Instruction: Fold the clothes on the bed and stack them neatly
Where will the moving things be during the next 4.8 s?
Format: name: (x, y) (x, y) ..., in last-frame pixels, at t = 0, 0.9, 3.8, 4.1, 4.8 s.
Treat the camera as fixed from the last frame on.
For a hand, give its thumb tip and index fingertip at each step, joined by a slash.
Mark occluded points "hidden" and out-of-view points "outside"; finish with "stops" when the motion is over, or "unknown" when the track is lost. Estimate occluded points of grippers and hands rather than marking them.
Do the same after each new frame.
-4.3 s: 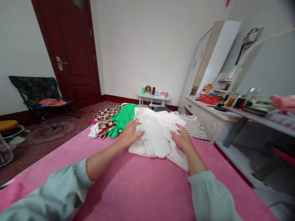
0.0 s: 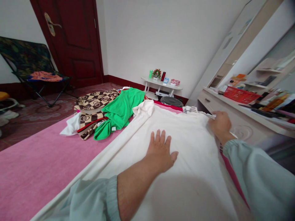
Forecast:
white T-shirt with yellow lettering: (164, 157) (165, 160) (159, 167) (156, 171) (180, 170)
left hand: (178, 152)/(170, 137) (179, 152)/(170, 136) (123, 155)/(124, 138) unknown
right hand: (211, 120)/(210, 115) (208, 135)/(206, 128) (168, 135)/(168, 128) (164, 133)/(163, 128) (179, 127)/(178, 125)

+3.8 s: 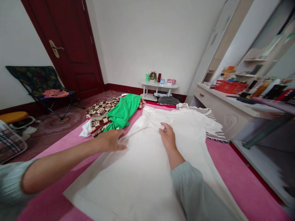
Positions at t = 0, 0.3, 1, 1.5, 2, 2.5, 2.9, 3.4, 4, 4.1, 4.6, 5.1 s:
white T-shirt with yellow lettering: (154, 153) (154, 158) (167, 152) (170, 150) (166, 146) (165, 143) (164, 141) (160, 142) (160, 142) (160, 141) (163, 147) (169, 158)
right hand: (161, 129)/(161, 124) (157, 128)/(157, 124) (169, 122)/(170, 120) (183, 122)/(179, 122) (179, 115)/(180, 113) (173, 110)/(172, 108) (155, 111)/(158, 105) (152, 108)/(151, 105) (151, 108)/(151, 107) (148, 112)/(148, 111) (166, 141)/(162, 136) (161, 148)/(158, 137)

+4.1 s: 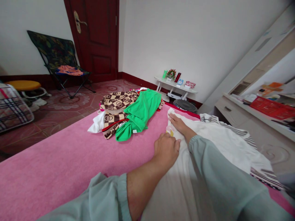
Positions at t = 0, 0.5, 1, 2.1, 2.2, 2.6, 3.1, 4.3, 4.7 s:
white T-shirt with yellow lettering: (183, 161) (193, 174) (203, 196) outside outside outside (215, 210) (193, 175) (189, 182)
left hand: (179, 140)/(175, 146) (165, 138)/(172, 135) (167, 149)/(169, 144) outside outside unknown
right hand: (169, 116)/(169, 115) (199, 168)/(192, 158) (192, 177)/(186, 158) outside outside outside outside (194, 141)/(191, 139) (173, 131)/(167, 124)

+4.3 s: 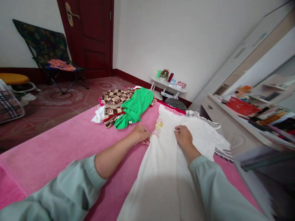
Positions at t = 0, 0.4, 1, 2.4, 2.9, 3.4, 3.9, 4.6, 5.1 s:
white T-shirt with yellow lettering: (174, 153) (170, 157) (170, 158) (185, 179) (182, 165) (180, 157) (181, 156) (184, 162) (182, 154)
left hand: (151, 136)/(151, 139) (152, 137)/(151, 141) (152, 135)/(151, 140) (133, 174)/(142, 183) (160, 145)/(159, 141) (166, 111)/(163, 111) (168, 116)/(166, 115) (175, 140)/(172, 132) (175, 141)/(173, 132)
right hand: (177, 130)/(176, 129) (161, 123)/(158, 117) (156, 131)/(157, 120) (160, 198)/(160, 203) (164, 171)/(166, 153) (155, 181)/(152, 161) (155, 180)/(153, 160) (164, 177)/(157, 175) (170, 164)/(166, 163)

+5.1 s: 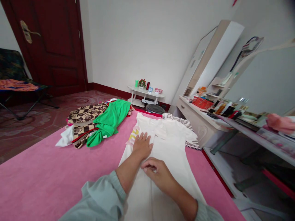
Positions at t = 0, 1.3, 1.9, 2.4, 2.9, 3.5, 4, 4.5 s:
white T-shirt with yellow lettering: (158, 155) (159, 155) (163, 156) (161, 154) (154, 158) (154, 175) (149, 170) (149, 167)
right hand: (146, 167)/(142, 167) (167, 125)/(169, 120) (189, 133)/(194, 131) (194, 131)/(197, 132) (160, 114)/(161, 110) (189, 202)/(193, 201) outside/(149, 220) outside/(151, 219)

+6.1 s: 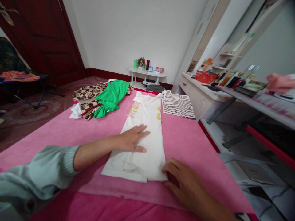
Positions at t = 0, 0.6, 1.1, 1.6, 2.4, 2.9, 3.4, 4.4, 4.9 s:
white T-shirt with yellow lettering: (143, 132) (143, 133) (143, 132) (146, 129) (145, 123) (149, 122) (149, 122) (144, 127) (141, 126)
left hand: (145, 152)/(150, 133) (131, 173)/(133, 178) (139, 170)/(135, 168) (156, 121)/(153, 113) (150, 117)/(152, 115) (151, 117)/(153, 115) (151, 117)/(152, 115) (138, 103)/(135, 98) (139, 99)/(136, 99)
right hand: (170, 182)/(164, 176) (172, 181)/(169, 186) (166, 187)/(165, 191) unknown

